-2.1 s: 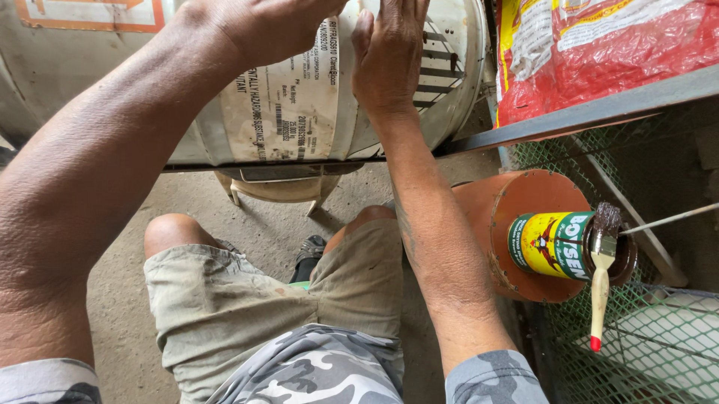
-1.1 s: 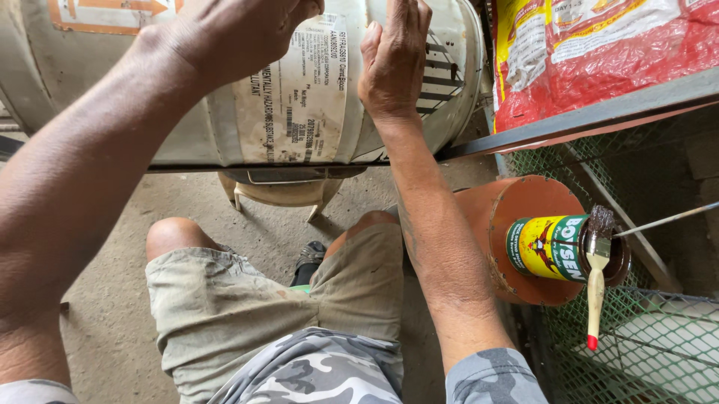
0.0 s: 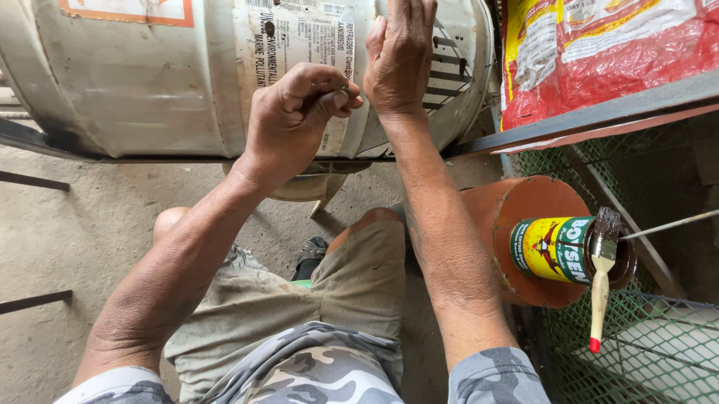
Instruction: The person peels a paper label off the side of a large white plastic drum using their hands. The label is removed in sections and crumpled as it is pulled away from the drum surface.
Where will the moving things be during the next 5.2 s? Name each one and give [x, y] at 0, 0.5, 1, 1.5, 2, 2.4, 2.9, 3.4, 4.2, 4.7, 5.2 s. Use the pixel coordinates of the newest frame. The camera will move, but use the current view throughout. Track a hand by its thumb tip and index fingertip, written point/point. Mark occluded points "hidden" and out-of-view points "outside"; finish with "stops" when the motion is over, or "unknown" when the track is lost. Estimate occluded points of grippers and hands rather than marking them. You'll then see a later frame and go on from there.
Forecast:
left hand: [344, 94]/[344, 81] [286, 58]/[280, 53] [254, 92]/[258, 78] [281, 131]/[271, 118] [306, 174]/[312, 151] [290, 148]/[298, 132] [223, 49]/[229, 7] [321, 13]/outside [343, 10]/outside [357, 7]/[367, 10] [356, 8]/[358, 7]
right hand: [384, 21]/outside [382, 31]/outside [363, 28]/outside [360, 24]/outside [357, 19]/outside [353, 23]/outside [357, 26]/outside [404, 27]/outside [401, 30]/outside [400, 33]/outside [394, 32]/outside

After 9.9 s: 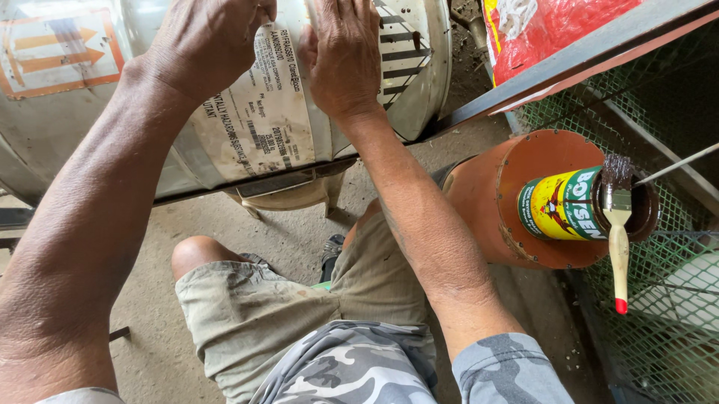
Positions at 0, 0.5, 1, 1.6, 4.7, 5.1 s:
white paper label strip: [273, 19] [268, 23] [268, 22] [266, 23] [259, 25] [256, 26]
right hand: [316, 29]/outside [317, 28]/outside [312, 29]/outside [312, 30]/outside [308, 26]/[312, 17] [305, 25]/[313, 12]

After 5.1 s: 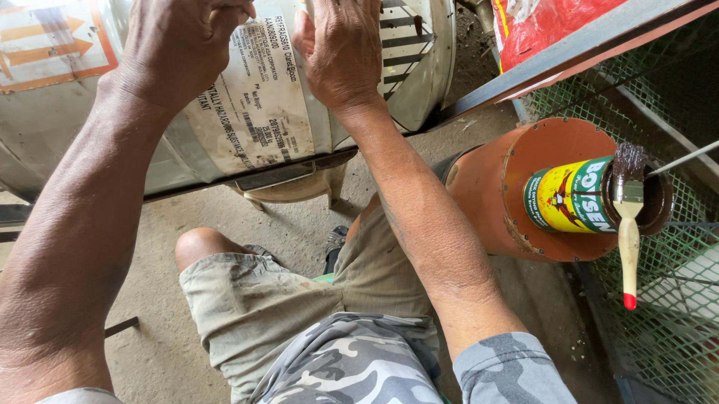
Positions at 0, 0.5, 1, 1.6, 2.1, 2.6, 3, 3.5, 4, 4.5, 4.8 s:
white paper label strip: [249, 13] [247, 15] [244, 16] [242, 19] [237, 21] [232, 22] [226, 26] [221, 30] [214, 35] [168, 101] [199, 124]
left hand: [236, 9]/[243, 15] [234, 10]/[243, 16] [224, 10]/[237, 21] [212, 14]/[229, 31] [208, 21]/[219, 38] [205, 32]/[206, 48] [202, 38]/[205, 47] [195, 42]/[200, 53] [190, 50]/[196, 62] [152, 97]/[143, 97] [207, 127]/[179, 103]
right hand: [302, 12]/outside [305, 16]/[310, 5] [303, 13]/outside [302, 13]/outside [302, 13]/outside [303, 14]/outside [301, 17]/outside [303, 17]/outside [306, 18]/outside [315, 15]/outside [310, 16]/outside

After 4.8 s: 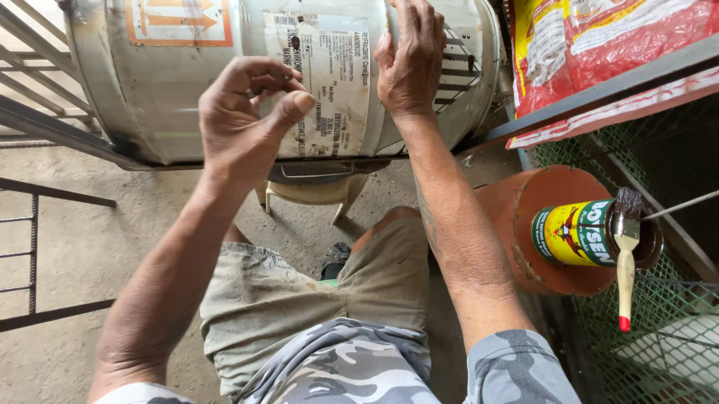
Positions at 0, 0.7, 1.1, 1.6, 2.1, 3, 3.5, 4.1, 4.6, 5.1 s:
white paper label strip: [301, 94] [331, 142] [337, 96] [369, 48] [367, 49] [403, 67] [368, 96] [330, 128] [313, 117] hidden
left hand: [307, 98]/[290, 74] [321, 133]/[319, 111] [332, 99]/[326, 72] [364, 58]/[356, 27] [364, 56]/[362, 38] [379, 110]/[371, 81] [368, 116]/[361, 86] [343, 139]/[345, 111] [322, 125]/[317, 105] [262, 71]/[257, 53]
right hand: [387, 33]/outside [381, 34]/outside [384, 38]/outside [376, 38]/[380, 2] [370, 77]/[376, 32] [473, 73]/[398, 31] [386, 130]/[388, 93] [350, 134]/[341, 121] [330, 128]/[324, 115] [374, 81]/[378, 90]

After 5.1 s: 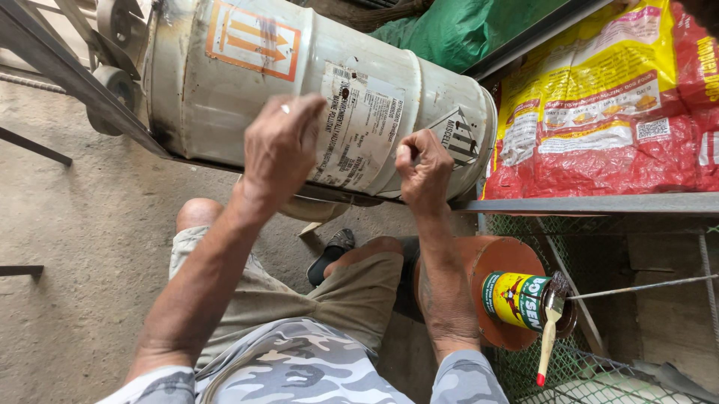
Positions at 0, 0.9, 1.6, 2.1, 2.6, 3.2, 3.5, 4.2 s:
left hand: [323, 113]/[325, 99] [317, 65]/[333, 51] [319, 56]/[333, 50] [308, 52]/[331, 35] [318, 54]/[336, 46] [316, 56]/[337, 35] [322, 49]/[335, 41] unknown
right hand: [404, 145]/[405, 152] [361, 199]/[355, 183] [384, 121]/[396, 84] stops

